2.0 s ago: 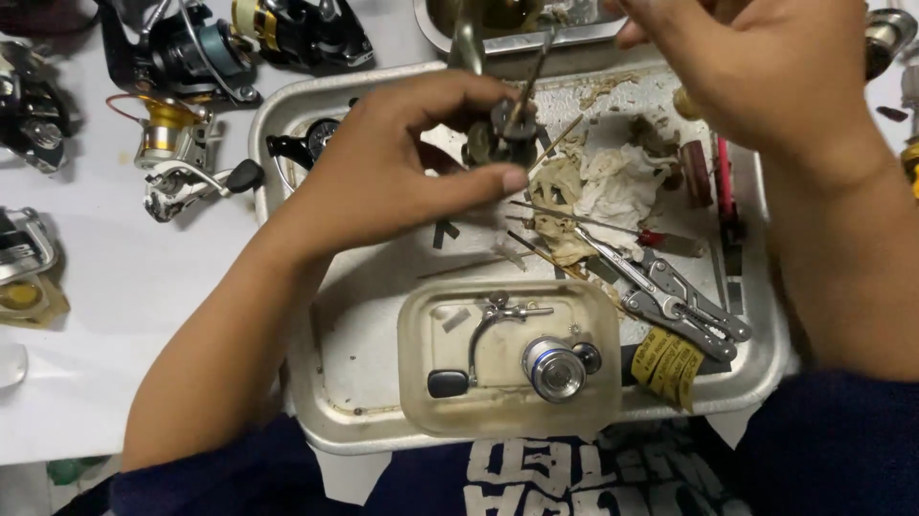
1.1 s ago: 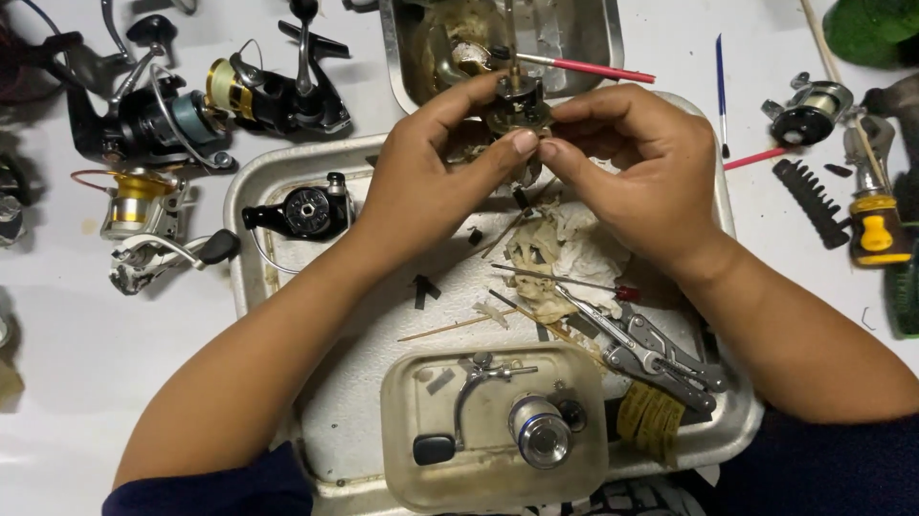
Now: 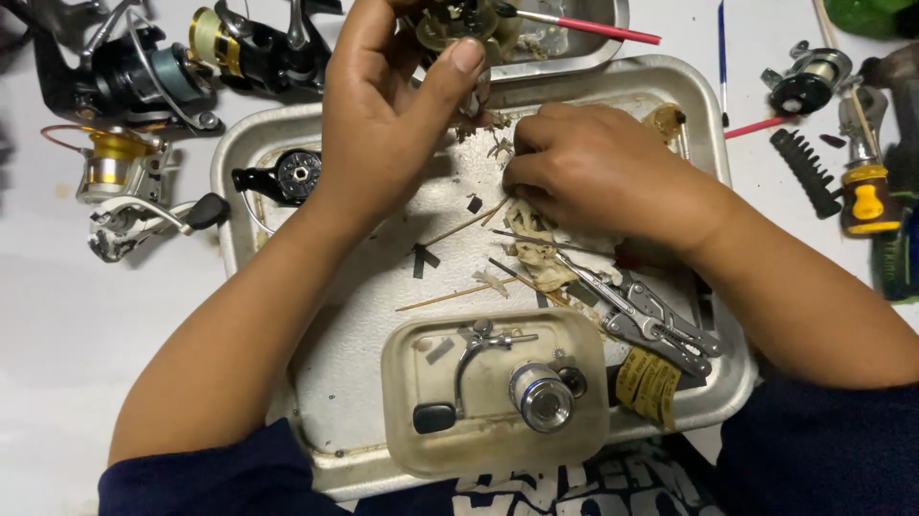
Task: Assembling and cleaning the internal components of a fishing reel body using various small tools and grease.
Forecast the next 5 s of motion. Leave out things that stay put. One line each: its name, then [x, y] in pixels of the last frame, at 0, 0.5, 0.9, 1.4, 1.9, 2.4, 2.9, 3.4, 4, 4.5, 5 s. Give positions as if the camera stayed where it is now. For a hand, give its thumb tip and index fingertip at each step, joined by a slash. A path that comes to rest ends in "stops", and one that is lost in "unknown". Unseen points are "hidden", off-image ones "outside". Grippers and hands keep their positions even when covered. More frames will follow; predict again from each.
fishing reel body with protruding shaft: [459, 32] [448, 40] [460, 36] [456, 29] [442, 19] [461, 26] outside outside [517, 3] [515, 3] outside
thin wooden skewer: [485, 215] [469, 219] [473, 215] [506, 201] [523, 130] [606, 47] outside outside outside outside outside
left hand: [468, 46]/[449, 13] [465, 48]/[446, 23] [479, 54]/outside [477, 56]/outside [461, 39]/outside [483, 61]/[464, 0] outside outside [520, 13]/outside [522, 16]/outside [523, 25]/outside
right hand: [521, 190]/[524, 180] [484, 212]/[488, 198] [482, 215]/[477, 201] [513, 210]/[505, 205] [548, 144]/[542, 133] [568, 108]/[535, 100] outside outside outside outside [590, 9]/outside

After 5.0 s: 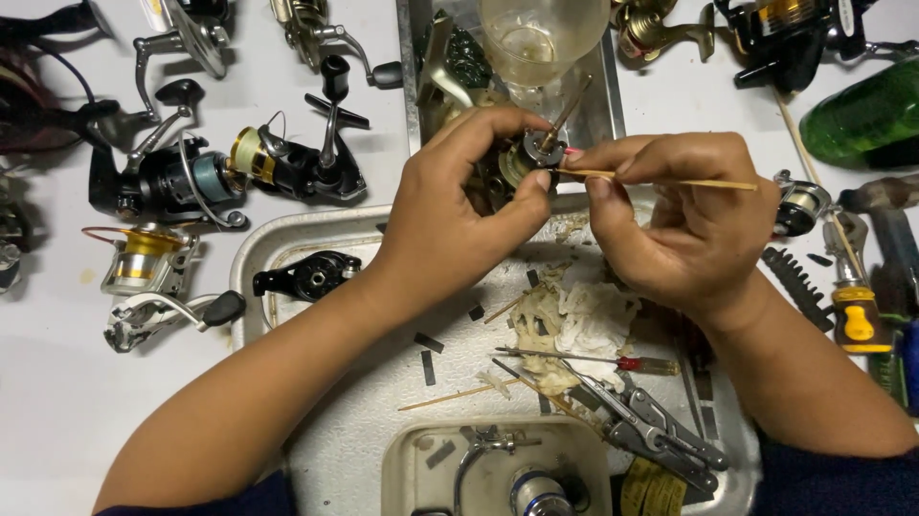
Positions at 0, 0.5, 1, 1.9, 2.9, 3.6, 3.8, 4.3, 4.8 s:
fishing reel body with protruding shaft: [528, 161] [528, 160] [531, 160] [529, 154] [531, 164] [535, 169] [538, 172] [542, 174] [546, 170]
thin wooden skewer: [656, 179] [647, 196] [651, 192] [613, 217] [616, 236] [656, 229] [663, 221] [662, 217] [671, 204]
left hand: [538, 183]/[546, 130] [536, 181]/[544, 130] [539, 178]/[543, 131] [538, 159]/[541, 123] [545, 173]/[540, 128] [546, 181]/[544, 130] [552, 183]/[554, 134] [554, 182]/[564, 141] [553, 185]/[561, 131]
right hand: [598, 176]/[633, 168] [591, 184]/[624, 179] [591, 182]/[629, 173] [569, 192]/[602, 201] [573, 214]/[596, 215] [602, 218]/[636, 212] [608, 219]/[632, 213] [599, 211]/[639, 208] [611, 197]/[650, 194]

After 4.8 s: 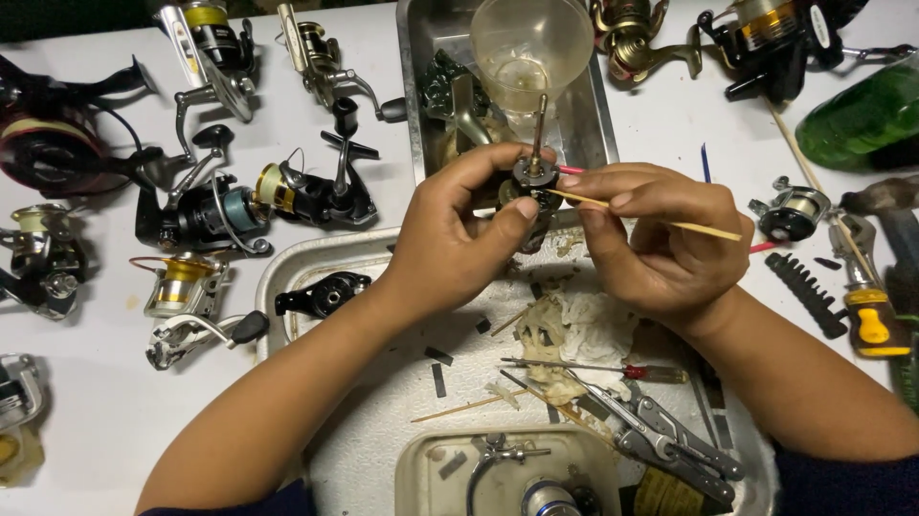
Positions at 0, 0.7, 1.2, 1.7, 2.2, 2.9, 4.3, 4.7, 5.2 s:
fishing reel body with protruding shaft: [528, 188] [526, 184] [525, 184] [525, 184] [526, 185] [524, 161] [515, 237] stops
thin wooden skewer: [643, 214] [639, 208] [631, 208] [633, 208] [628, 214] [784, 177] hidden hidden hidden
left hand: [533, 201]/[543, 153] [546, 210]/[542, 151] [545, 210]/[543, 152] [545, 208]/[538, 147] [545, 208]/[537, 149] [548, 189]/[547, 132] [535, 269]/[517, 203] [528, 270]/[516, 201] [512, 264]/[510, 197]
right hand: [590, 210]/[622, 205] [593, 203]/[620, 201] [579, 202]/[611, 200] [584, 201]/[612, 200] [574, 205]/[607, 203] [695, 193]/[714, 161] [547, 282]/[557, 273] [537, 284]/[549, 277] [556, 255]/[556, 248]

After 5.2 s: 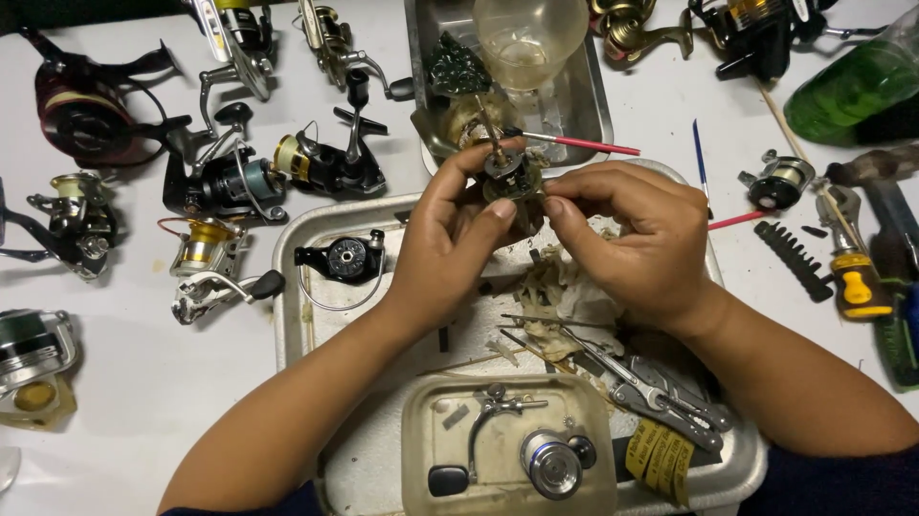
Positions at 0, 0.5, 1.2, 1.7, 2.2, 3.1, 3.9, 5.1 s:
fishing reel body with protruding shaft: [510, 178] [508, 177] [506, 183] [504, 189] [496, 195] [494, 196] [497, 197] [502, 192]
left hand: [511, 206]/[509, 147] [515, 202]/[513, 145] [505, 200]/[511, 148] [499, 199]/[511, 158] [499, 204]/[507, 162] [501, 206]/[503, 171] [483, 200]/[507, 166] [489, 192]/[505, 151]
right hand: [550, 197]/[551, 192] [528, 219]/[542, 208] [538, 210]/[541, 206] [536, 212]/[538, 208] [527, 221]/[530, 216] [519, 231]/[527, 220] [526, 222]/[531, 217] [532, 223]/[539, 207]

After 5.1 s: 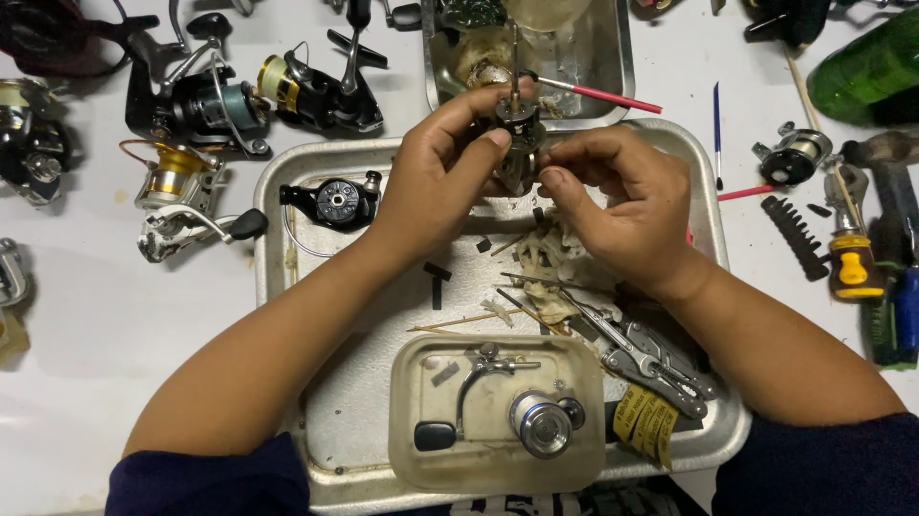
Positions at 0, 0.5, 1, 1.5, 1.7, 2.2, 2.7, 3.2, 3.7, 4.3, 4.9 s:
fishing reel body with protruding shaft: [517, 133] [521, 146] [518, 152] [515, 152] [515, 152] [517, 156] [517, 156] [518, 156] [517, 155] [518, 152] [516, 159]
left hand: [503, 132]/[524, 87] [515, 154]/[534, 109] [515, 166]/[536, 124] [516, 166]/[537, 124] [518, 166]/[538, 126] [519, 173]/[534, 122] [519, 169]/[535, 120] [517, 174]/[537, 122] [519, 172]/[535, 119] [523, 174]/[538, 123] [513, 183]/[539, 142]
right hand: [547, 172]/[556, 154] [536, 184]/[554, 148] [525, 195]/[545, 161] [529, 197]/[545, 154] [528, 197]/[542, 161] [529, 195]/[548, 167] [531, 195]/[549, 164] [533, 191]/[546, 168] [534, 184]/[542, 168] [541, 185]/[546, 170] [529, 192]/[538, 178]

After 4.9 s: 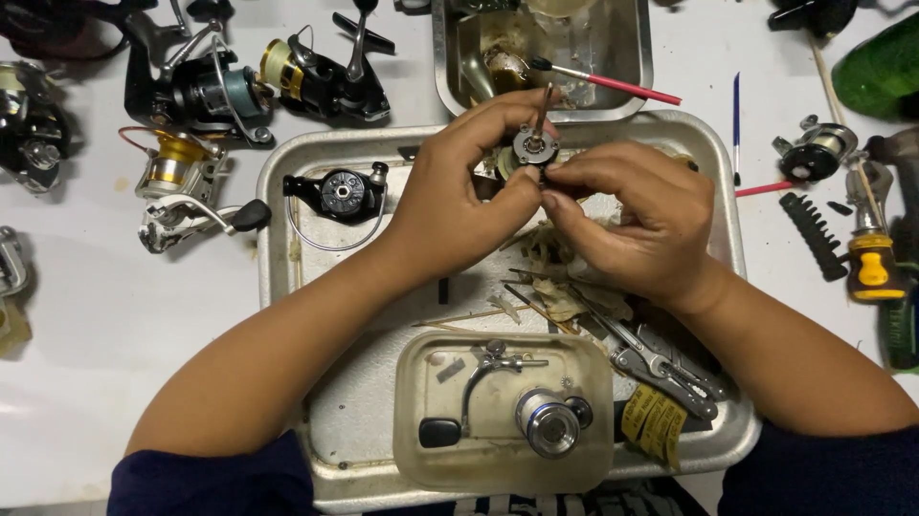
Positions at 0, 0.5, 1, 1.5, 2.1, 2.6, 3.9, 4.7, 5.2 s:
fishing reel body with protruding shaft: [528, 153] [536, 153] [543, 134] stops
left hand: [525, 179]/[554, 135] [536, 156]/[557, 102] [535, 155]/[546, 95] stops
right hand: [542, 188]/[552, 173] [549, 183]/[563, 160] [563, 164]/[573, 141] [559, 156]/[575, 154] [554, 168]/[568, 161] [549, 171]/[562, 167] [553, 175]/[578, 125] [550, 171]/[565, 138] [551, 176]/[576, 140]

